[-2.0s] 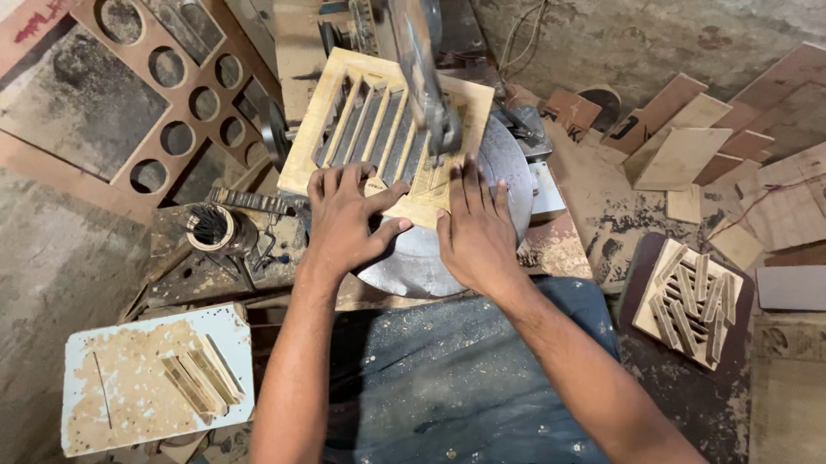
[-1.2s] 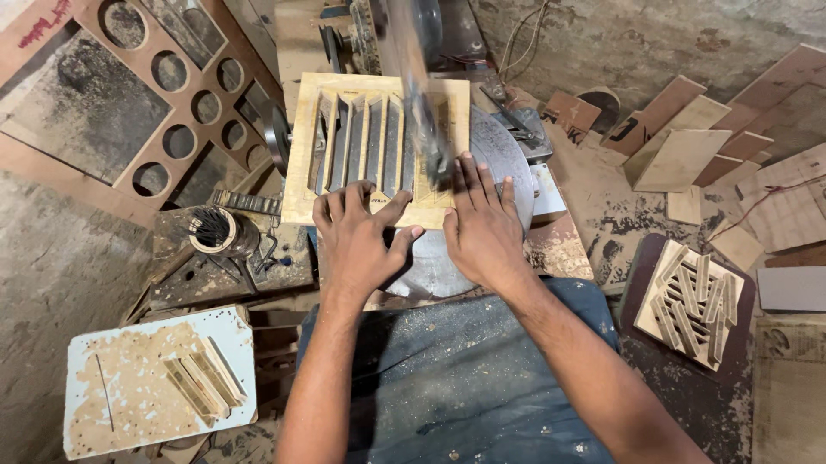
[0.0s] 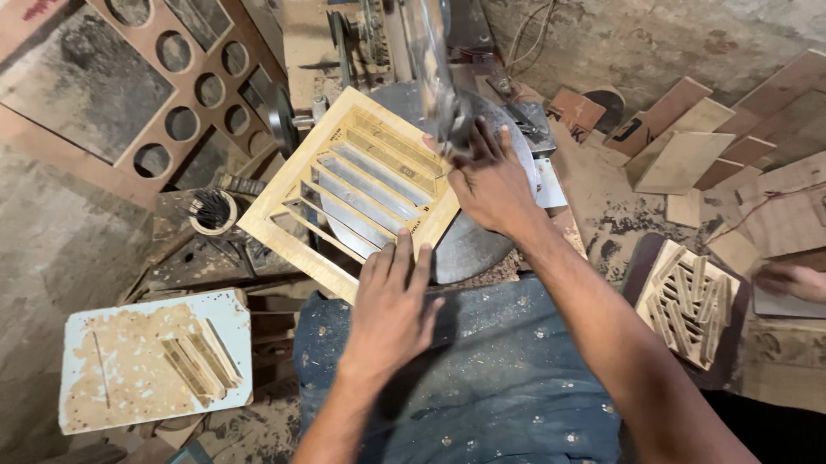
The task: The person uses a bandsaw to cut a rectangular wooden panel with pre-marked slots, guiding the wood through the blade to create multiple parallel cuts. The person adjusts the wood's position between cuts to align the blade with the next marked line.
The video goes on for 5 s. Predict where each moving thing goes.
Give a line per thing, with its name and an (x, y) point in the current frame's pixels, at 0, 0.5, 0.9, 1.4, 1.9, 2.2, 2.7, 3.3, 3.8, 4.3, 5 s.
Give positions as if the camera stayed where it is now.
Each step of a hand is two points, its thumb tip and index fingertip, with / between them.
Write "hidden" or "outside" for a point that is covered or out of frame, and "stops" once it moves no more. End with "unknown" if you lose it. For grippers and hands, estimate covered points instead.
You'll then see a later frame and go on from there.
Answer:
square slotted wooden panel: (357, 200) (357, 197) (357, 198) (354, 197) (354, 199) (353, 198) (354, 196) (357, 195) (363, 203) (362, 210) (393, 246)
left hand: (438, 300)/(423, 245) (396, 292)/(421, 252) (401, 293)/(424, 250) (390, 289)/(415, 248) (394, 287)/(417, 244) (395, 285)/(417, 242) (399, 280)/(418, 238) (396, 301)/(420, 242) (410, 161)/(423, 134) (409, 163)/(421, 133) (391, 176)/(393, 143)
right hand: (458, 172)/(437, 139) (451, 170)/(432, 141) (449, 167)/(430, 135) (444, 167)/(442, 151) (438, 159)/(443, 145) (448, 160)/(448, 167) (447, 161)/(448, 159) (451, 196)/(453, 162) (451, 196)/(452, 160) (452, 192)/(454, 176) (459, 184)/(464, 180)

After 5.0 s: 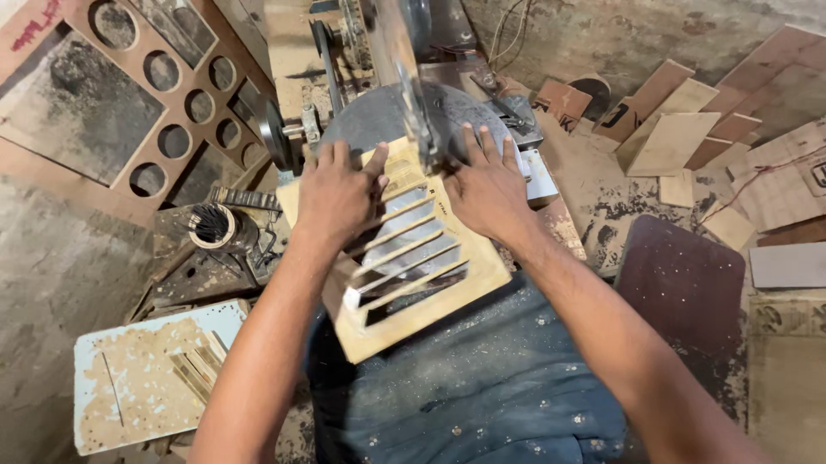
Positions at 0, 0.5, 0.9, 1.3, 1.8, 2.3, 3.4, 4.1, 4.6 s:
square slotted wooden panel: (391, 245) (447, 242) (452, 245) (453, 243) (465, 233) (473, 226) (478, 219) (473, 216) (472, 213)
left hand: (384, 177)/(384, 145) (399, 186)/(399, 159) (406, 182)/(416, 145) (405, 182)/(414, 144) (406, 190)/(408, 148) (406, 193)/(400, 149) (405, 187)/(397, 146) (406, 183)/(399, 142) (405, 180)/(397, 139)
right hand: (451, 180)/(456, 176) (443, 158)/(445, 147) (497, 252)/(549, 200) (505, 289)/(550, 241) (523, 265)/(552, 215) (530, 239)/(546, 195) (530, 227)/(547, 180) stops

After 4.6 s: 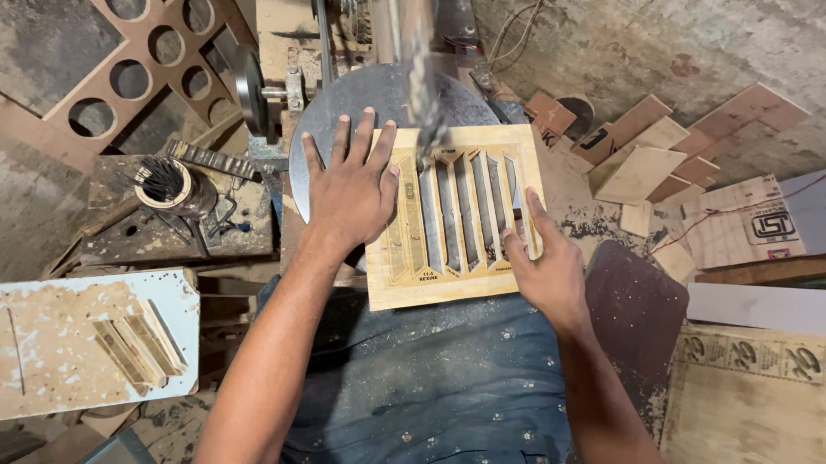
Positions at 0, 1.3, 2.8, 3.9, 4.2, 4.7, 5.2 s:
square slotted wooden panel: (453, 215) (451, 204) (451, 190) (448, 179) (451, 176) (451, 169) (450, 168)
left hand: (389, 170)/(387, 124) (387, 157)/(387, 114) (385, 140)/(387, 101) (386, 129)/(388, 91) (388, 125)/(389, 87) (390, 116)/(392, 82) (385, 116)/(386, 79)
right hand: (509, 232)/(533, 190) (507, 223)/(530, 179) (506, 211)/(530, 167) (504, 203)/(530, 161) (504, 201)/(531, 159) (506, 197)/(531, 157) (503, 193)/(527, 149)

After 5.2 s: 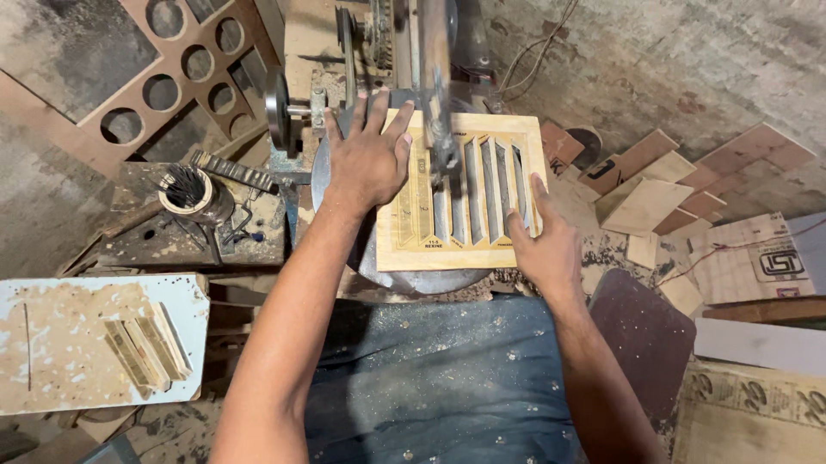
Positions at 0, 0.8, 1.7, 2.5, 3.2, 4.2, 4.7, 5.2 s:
square slotted wooden panel: (462, 188) (461, 181) (461, 175) (455, 170) (457, 165) (458, 157) stops
left hand: (403, 137)/(405, 103) (404, 129)/(407, 97) (401, 121)/(403, 88) (399, 116)/(400, 82) (401, 109)/(401, 78) (405, 100)/(407, 74) (406, 112)/(406, 76) (405, 113)/(406, 77)
right hand: (513, 215)/(538, 174) (512, 208)/(534, 170) (510, 198)/(534, 160) (507, 193)/(533, 156) (508, 190)/(534, 157) (507, 181)/(532, 147) (504, 175)/(529, 139) (432, 225)/(459, 182)

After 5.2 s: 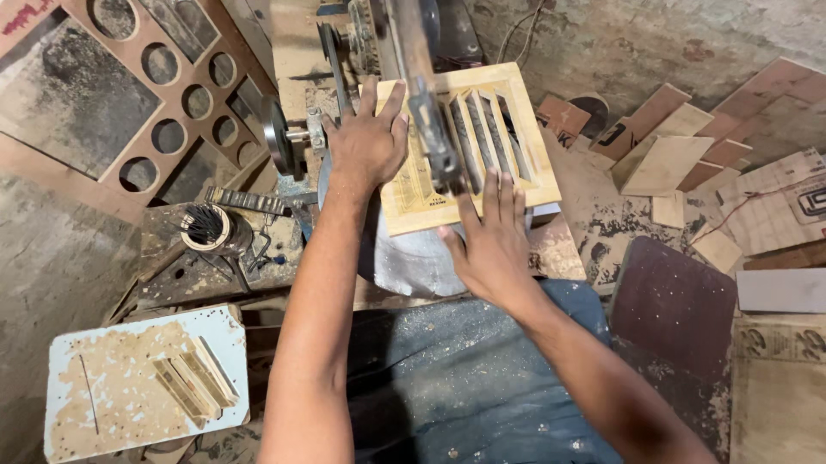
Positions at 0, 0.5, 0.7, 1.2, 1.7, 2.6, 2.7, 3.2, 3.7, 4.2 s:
square slotted wooden panel: (462, 147) (456, 144) (455, 143) (438, 141) (406, 145) (398, 143) (398, 142) (396, 139) (394, 136) (388, 134)
left hand: (401, 119)/(397, 82) (396, 122)/(390, 87) (396, 123)/(390, 86) (380, 135)/(364, 98) (378, 165)/(356, 127) (442, 250)/(417, 174) (443, 252)/(417, 174) (441, 248)/(415, 171) (438, 241)/(414, 168) (437, 237)/(410, 164)
right hand: (445, 224)/(465, 178) (444, 218)/(466, 172) (445, 220)/(464, 175) (453, 211)/(461, 185) (460, 190)/(455, 177) (452, 182)/(451, 170) (453, 183)/(452, 173) (450, 180)/(446, 152) (447, 177)/(450, 129) (442, 173)/(438, 161)

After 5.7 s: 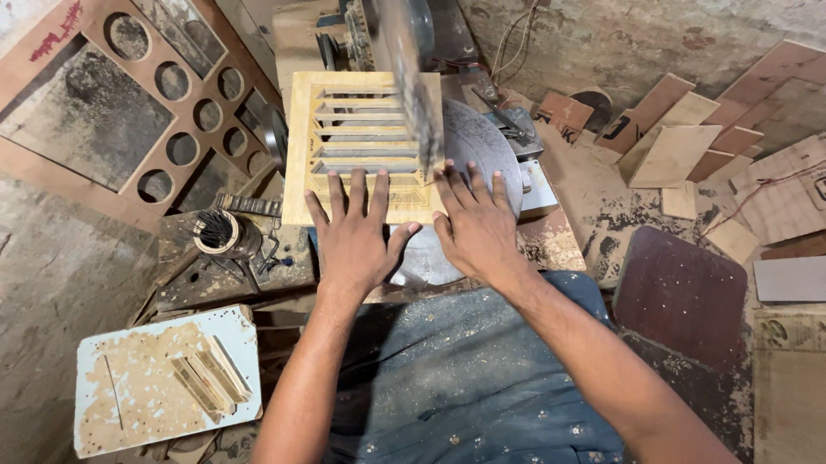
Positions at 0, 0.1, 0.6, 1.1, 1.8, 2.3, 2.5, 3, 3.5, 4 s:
square slotted wooden panel: (366, 148) (363, 151) (347, 209) (398, 259) (384, 248) (389, 250) (390, 247) (387, 244) stops
left hand: (417, 224)/(381, 170) (412, 226)/(379, 176) (424, 278)/(388, 230) (428, 315)/(444, 262) (421, 305)/(426, 251) (426, 305)/(433, 250) (429, 299)/(433, 246) (427, 297)/(432, 244) (421, 297)/(431, 242) (423, 291)/(430, 237)
right hand: (439, 216)/(443, 171) (437, 213)/(442, 171) (443, 197)/(442, 176) (441, 182)/(432, 159) (444, 180)/(428, 155) (446, 176)/(433, 157) (446, 174)/(433, 152) (449, 175)/(432, 148) (447, 169)/(437, 142) (447, 169)/(447, 161)

